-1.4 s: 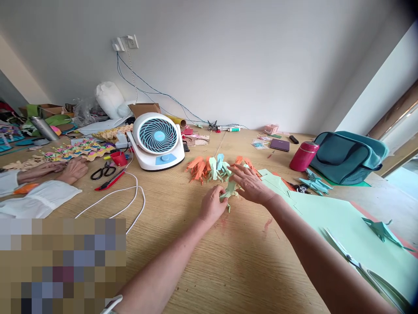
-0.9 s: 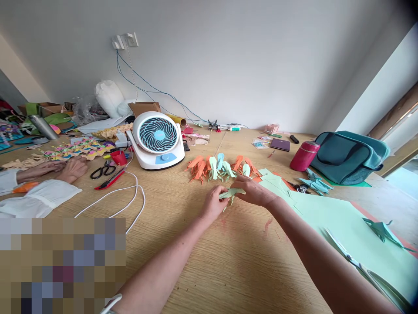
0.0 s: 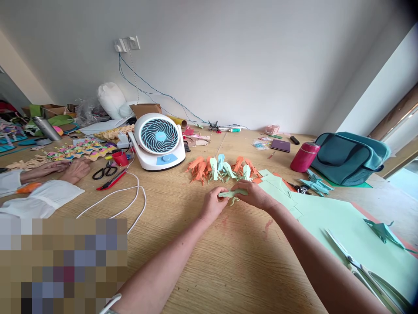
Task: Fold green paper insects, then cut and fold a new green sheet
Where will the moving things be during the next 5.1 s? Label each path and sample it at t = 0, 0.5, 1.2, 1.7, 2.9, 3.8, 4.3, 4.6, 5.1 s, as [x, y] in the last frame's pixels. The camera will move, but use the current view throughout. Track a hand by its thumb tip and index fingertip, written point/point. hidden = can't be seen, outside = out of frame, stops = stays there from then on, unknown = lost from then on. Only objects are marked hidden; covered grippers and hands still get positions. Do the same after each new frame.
right hand: [236, 194]/[232, 192] [235, 195]/[232, 193] [233, 196]/[230, 195] [233, 196]/[231, 195] [235, 196]/[232, 196] [236, 198]/[233, 194] [235, 198]/[231, 196] [236, 196]/[231, 189] [256, 197]/[252, 189]

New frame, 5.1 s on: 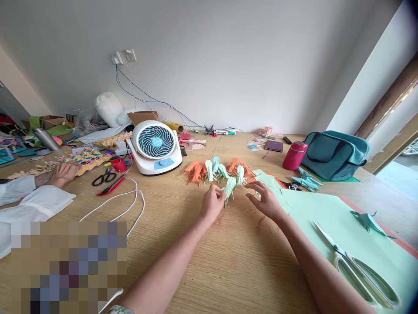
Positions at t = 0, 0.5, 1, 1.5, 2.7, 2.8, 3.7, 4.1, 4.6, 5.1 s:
light green folded paper insect: [229, 187] [235, 187] [228, 187] [230, 187] [233, 198] [233, 198] [230, 187] [223, 181] stops
left hand: [225, 192]/[221, 192] [226, 195]/[226, 196] [217, 194]/[220, 194] [227, 194]/[222, 190] [231, 200]/[233, 195] [230, 200]/[233, 195] [226, 192]/[225, 189] [223, 189]/[219, 189] [219, 190]/[219, 192] [221, 198]/[221, 194]
right hand: [248, 194]/[244, 187] [241, 196]/[237, 195] [238, 194]/[235, 192] [233, 198]/[229, 196] [235, 200]/[230, 194] [235, 199]/[230, 194] [237, 194]/[235, 181] [237, 198]/[234, 188] [233, 196]/[231, 192] [228, 198]/[227, 192]

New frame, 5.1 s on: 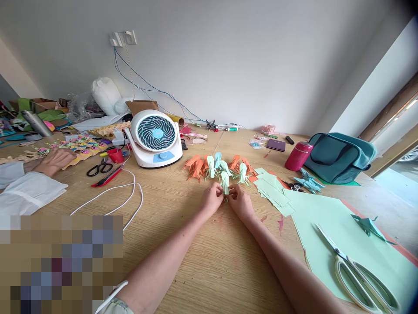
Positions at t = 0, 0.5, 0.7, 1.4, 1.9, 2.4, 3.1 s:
left hand: [222, 195]/[223, 191] [218, 195]/[223, 194] [218, 195]/[223, 194] [212, 192]/[216, 191] [218, 192]/[221, 192] [216, 189]/[220, 187] [219, 185]/[219, 186]
right hand: [230, 196]/[228, 190] [232, 194]/[229, 193] [233, 195]/[230, 195] [240, 191]/[238, 189] [230, 194]/[227, 189] [234, 188]/[232, 186] [239, 192]/[237, 190]

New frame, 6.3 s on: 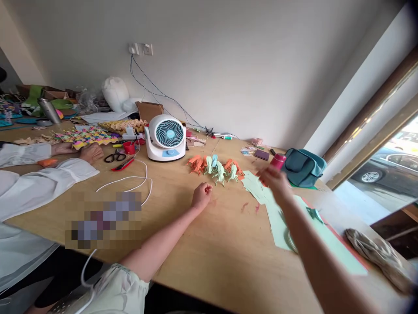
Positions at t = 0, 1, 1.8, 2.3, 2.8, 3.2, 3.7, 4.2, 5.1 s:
left hand: [210, 191]/[213, 190] [216, 179]/[219, 177] [217, 179]/[219, 177] [220, 181]/[222, 173] [219, 178]/[222, 175] stops
right hand: [258, 176]/[255, 173] [226, 177]/[225, 175] [226, 176]/[225, 172] stops

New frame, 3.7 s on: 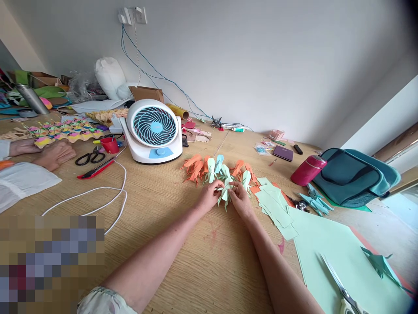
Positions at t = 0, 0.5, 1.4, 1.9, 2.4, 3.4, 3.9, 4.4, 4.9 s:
left hand: [224, 193]/[225, 190] [220, 189]/[224, 188] [221, 190]/[222, 186] [221, 190]/[220, 188] [221, 191]/[221, 190] [226, 186]/[222, 187] [231, 187]/[226, 188] [230, 188]/[228, 190] [228, 188]/[228, 191]
right hand: [228, 189]/[229, 185] [228, 189]/[230, 185] [227, 191]/[232, 185] [226, 192]/[232, 185] [229, 190]/[232, 183] [232, 185]/[232, 186] [235, 185]/[234, 188] stops

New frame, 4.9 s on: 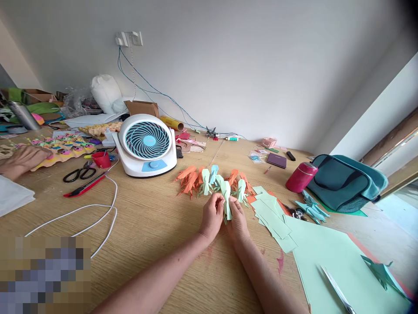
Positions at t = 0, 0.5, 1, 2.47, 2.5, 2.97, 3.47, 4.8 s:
right hand: [231, 199]/[229, 201] [230, 196]/[228, 198] [230, 201]/[226, 194] [238, 199]/[234, 198] [239, 198]/[235, 196] [229, 186]/[232, 184] [228, 188]/[228, 185] [247, 281]/[236, 275]

